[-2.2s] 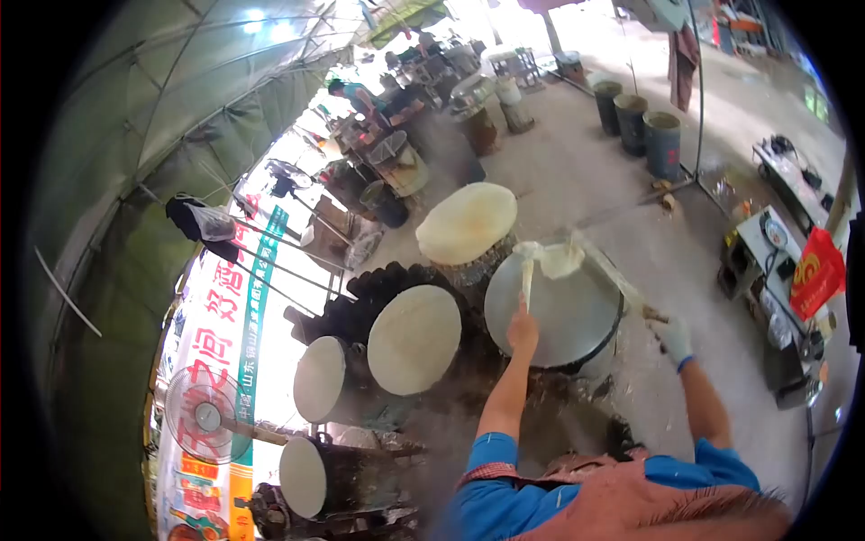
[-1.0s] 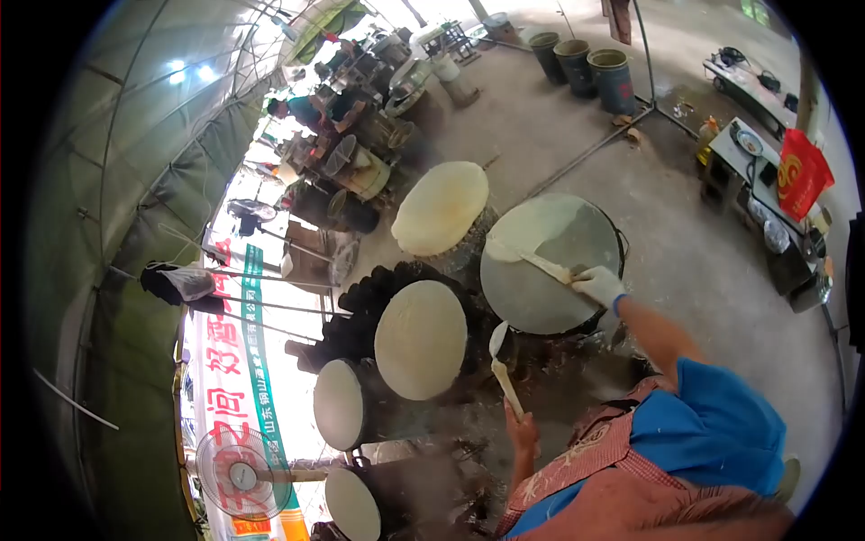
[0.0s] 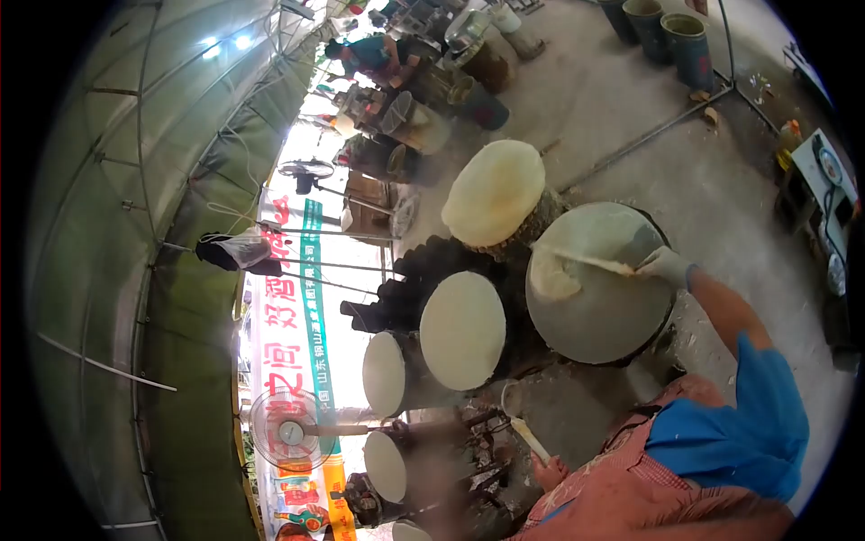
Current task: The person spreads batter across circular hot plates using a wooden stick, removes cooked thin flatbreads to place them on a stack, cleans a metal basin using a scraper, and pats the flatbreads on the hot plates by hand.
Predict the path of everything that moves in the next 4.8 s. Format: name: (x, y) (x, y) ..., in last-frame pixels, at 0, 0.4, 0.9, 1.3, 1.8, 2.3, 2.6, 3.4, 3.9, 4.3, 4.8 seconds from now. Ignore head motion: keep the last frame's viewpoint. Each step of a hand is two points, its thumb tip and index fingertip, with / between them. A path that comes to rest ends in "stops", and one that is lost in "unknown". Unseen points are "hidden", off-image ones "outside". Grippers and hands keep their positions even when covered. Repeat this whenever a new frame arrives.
metal ladle with wooden handle: (524, 430) (522, 446) (526, 468) (529, 486) (529, 497) (499, 504) (493, 525) (535, 495) (541, 467) (530, 478) (530, 450)
long flat wooden stick: (595, 262) (580, 269) (582, 298) (577, 300) (596, 320) (591, 398) (636, 378) (652, 318) (651, 241) (647, 327) (636, 310)
left hand: (553, 456)/(533, 446) (557, 471)/(534, 466) (564, 485)/(543, 485) (568, 497)/(553, 496) (562, 510)/(562, 509) (514, 529)/(517, 538) outside/(511, 535) (545, 525)/(544, 536) (563, 502)/(560, 509) (537, 501)/(540, 497) (532, 477)/(540, 462)
right hand: (641, 274)/(640, 273) (637, 268)/(639, 269) (645, 271)/(647, 271) (633, 264)/(635, 264) (654, 275)/(656, 274) (624, 428)/(628, 416) (656, 421)/(664, 409) (669, 350)/(670, 344) (676, 281)/(674, 272) (663, 359)/(664, 358) (664, 320)/(675, 320)

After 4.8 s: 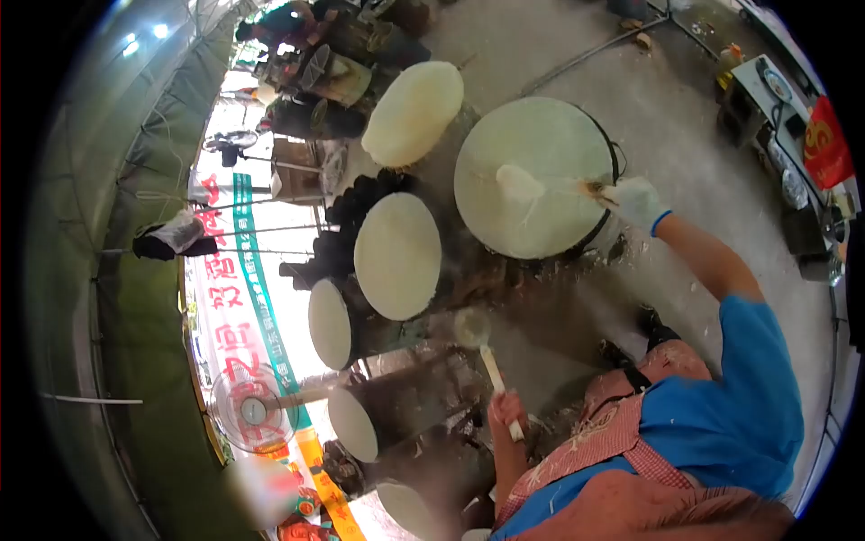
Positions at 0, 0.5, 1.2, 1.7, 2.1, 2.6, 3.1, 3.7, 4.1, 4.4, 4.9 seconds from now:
metal ladle with wooden handle: (488, 362) (500, 271) (470, 373) (434, 476) (461, 497) (479, 513) (469, 523) (458, 532) (471, 531) (486, 526) outside
long flat wooden stick: (574, 187) (612, 211) (601, 240) (447, 399) (410, 468) (436, 534) outside outside outside outside outside
thin round flatbread: (409, 511) (409, 511) (409, 511) (409, 511) (409, 511) (409, 511) (348, 529) outside outside outside outside
left hand: (497, 394)/(502, 374) (522, 280)/(519, 294) (475, 415)/(487, 397) (453, 491)/(460, 481) (477, 501)/(487, 507) (491, 512)/(495, 511) (478, 515)/(473, 517) (459, 524)/(452, 519) (467, 525)/(463, 520) (480, 517)/(477, 518) (556, 540)/(548, 539)
right hand: (608, 192)/(620, 194) (642, 239)/(644, 238) (646, 289)/(643, 265) (504, 398)/(504, 392) (426, 439)/(423, 431) (418, 512)/(413, 509) (319, 539)/(317, 538) outside outside outside outside

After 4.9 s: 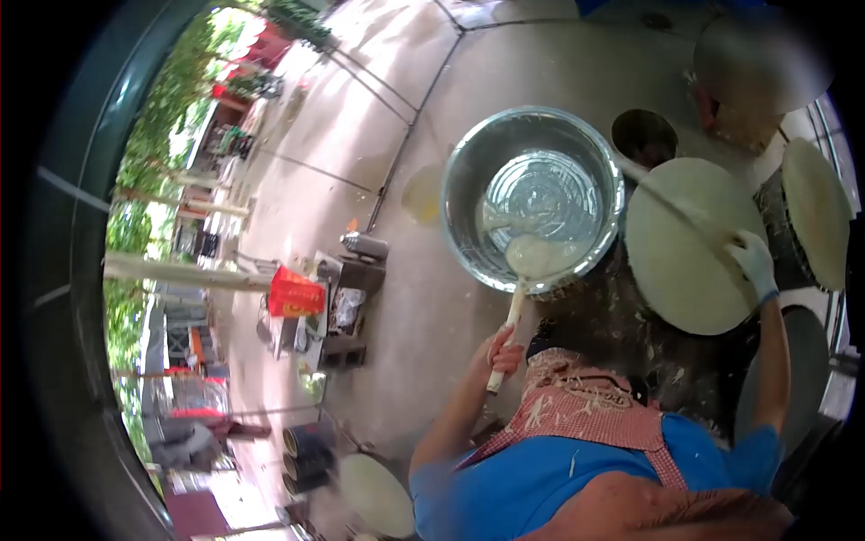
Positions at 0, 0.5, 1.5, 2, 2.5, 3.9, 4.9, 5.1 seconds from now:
metal ladle with wooden handle: (516, 304) (494, 265) (234, 147) (418, 211) (506, 250) (844, 352) (744, 350) (749, 361)
long flat wooden stick: (676, 210) (534, 252) (420, 64) (513, 241) (594, 324) (786, 470) (782, 473) (794, 426)
left hand: (506, 323)/(509, 336) (500, 274)/(498, 275) (263, 212)/(249, 172) (402, 254)/(399, 274) (464, 287)/(446, 312) (818, 365)/(837, 343) (699, 367)/(721, 345) (704, 383)/(725, 360)
right hand: (731, 246)/(734, 238) (565, 269)/(580, 269) (523, 196)/(527, 179) (557, 334)/(568, 333) (588, 413)/(603, 408) (749, 487)/(749, 484) (766, 482)/(767, 476) (762, 473)/(762, 466)

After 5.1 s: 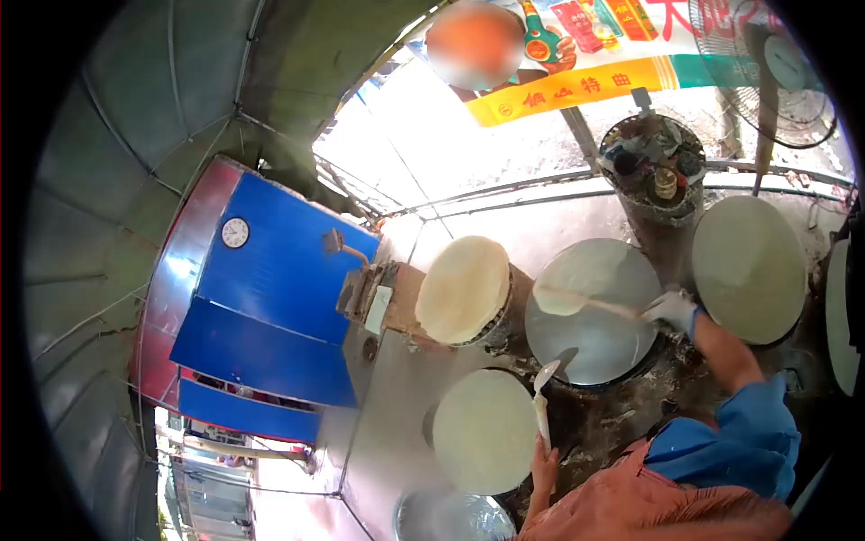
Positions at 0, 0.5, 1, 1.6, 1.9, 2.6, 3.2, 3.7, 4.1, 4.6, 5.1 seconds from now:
metal ladle with wooden handle: (542, 406) (544, 432) (557, 464) (557, 481) (552, 494) (463, 535) (503, 525) (562, 480) (570, 484) (542, 490) (540, 427)
long flat wooden stick: (597, 304) (600, 266) (576, 313) (600, 330) (590, 340) (628, 388) (622, 371) (658, 344) (647, 318) (638, 330) (650, 306)
left hand: (556, 450)/(539, 433) (569, 470)/(547, 458) (570, 496)/(569, 487) (586, 511)/(568, 505) (566, 528)/(565, 520) outside outside/(523, 539) (562, 513)/(572, 493) (571, 511)/(569, 519) (541, 520)/(548, 510) (542, 451)/(535, 464)
right hand: (647, 315)/(646, 314) (632, 271)/(636, 276) (630, 293)/(638, 292) (649, 289)/(645, 289) (637, 300)/(637, 300) (657, 428)/(660, 419) (634, 401)/(638, 394) (686, 382)/(687, 381) (651, 328)/(651, 328) (667, 356)/(667, 351) (675, 330)/(681, 329)

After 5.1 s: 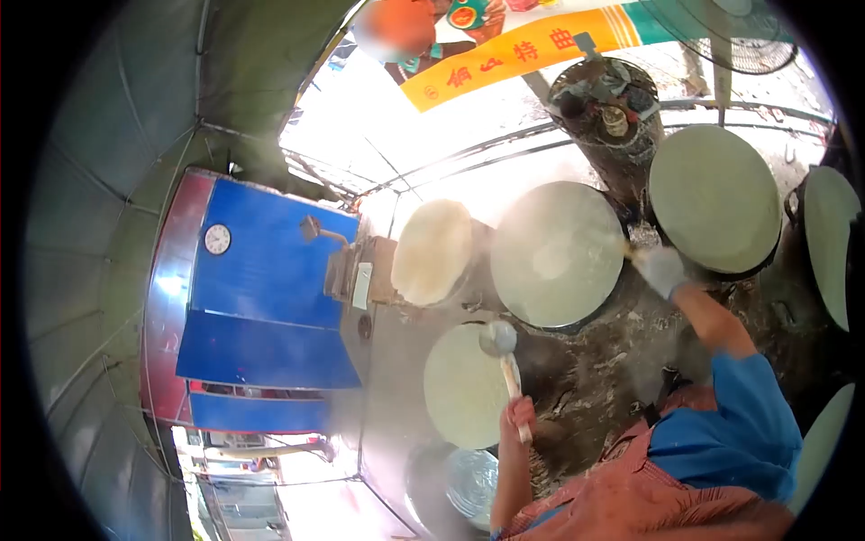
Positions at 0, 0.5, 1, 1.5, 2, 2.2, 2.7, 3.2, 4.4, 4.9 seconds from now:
metal ladle with wooden handle: (510, 372) (530, 327) (556, 386) (697, 444) (752, 395) (743, 375) (748, 359) (744, 356) (745, 363) (752, 393)
long flat wooden stick: (605, 241) (579, 299) (616, 284) (820, 413) (836, 331) (832, 319) (845, 324) (843, 328) (841, 337) outside
left hand: (515, 396)/(510, 409) (537, 344)/(541, 359) (546, 423)/(559, 424) (673, 457)/(689, 463) (727, 407)/(740, 415) (720, 387)/(730, 398) (728, 368)/(723, 382) (723, 368)/(732, 376) (721, 374)/(731, 383) (729, 390)/(730, 404)
right hand: (636, 263)/(643, 262) (626, 332)/(632, 326) (656, 328)/(663, 326) (787, 476)/(790, 471) (814, 392)/(816, 380) (811, 383)/(812, 372) (826, 387)/(830, 384) (823, 404)/(828, 393) (824, 418)/(825, 408) unknown

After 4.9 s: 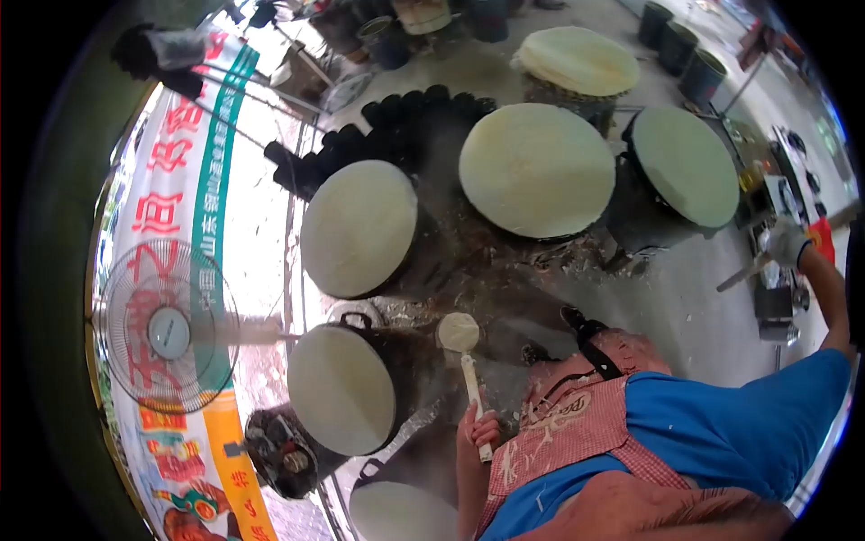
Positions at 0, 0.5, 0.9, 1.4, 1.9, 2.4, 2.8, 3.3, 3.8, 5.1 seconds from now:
metal ladle with wooden handle: (469, 373) (537, 339) (541, 347) (502, 321) (517, 317) (508, 319) (501, 361) (531, 317) (547, 279) (710, 485)
long flat wooden stick: (747, 270) (650, 163) (602, 108) (512, 65) (471, 88) (471, 60) (464, 40) outside (546, 69) (627, 514)
thin round flatbread: (537, 170) (537, 170) (537, 170) (537, 170) (535, 168) (550, 137) (596, 135) (628, 8) (592, 45) hidden
left hand: (470, 403)/(480, 402) (537, 371)/(552, 355) (545, 379)/(560, 363) (514, 358)/(525, 340) (537, 349)/(541, 330) (523, 354)/(533, 342) (509, 394)/(520, 379) (543, 349)/(550, 333) (559, 295)/(566, 281) (722, 468)/(734, 456)
right hand: (768, 253)/(769, 242) (685, 233)/(686, 228) (635, 174)/(637, 171) (564, 95)/(561, 94) (531, 93)/(530, 93) (555, 65)/(553, 60) (603, 48)/(599, 35) outside (600, 71)/(598, 67) (607, 492)/(591, 498)

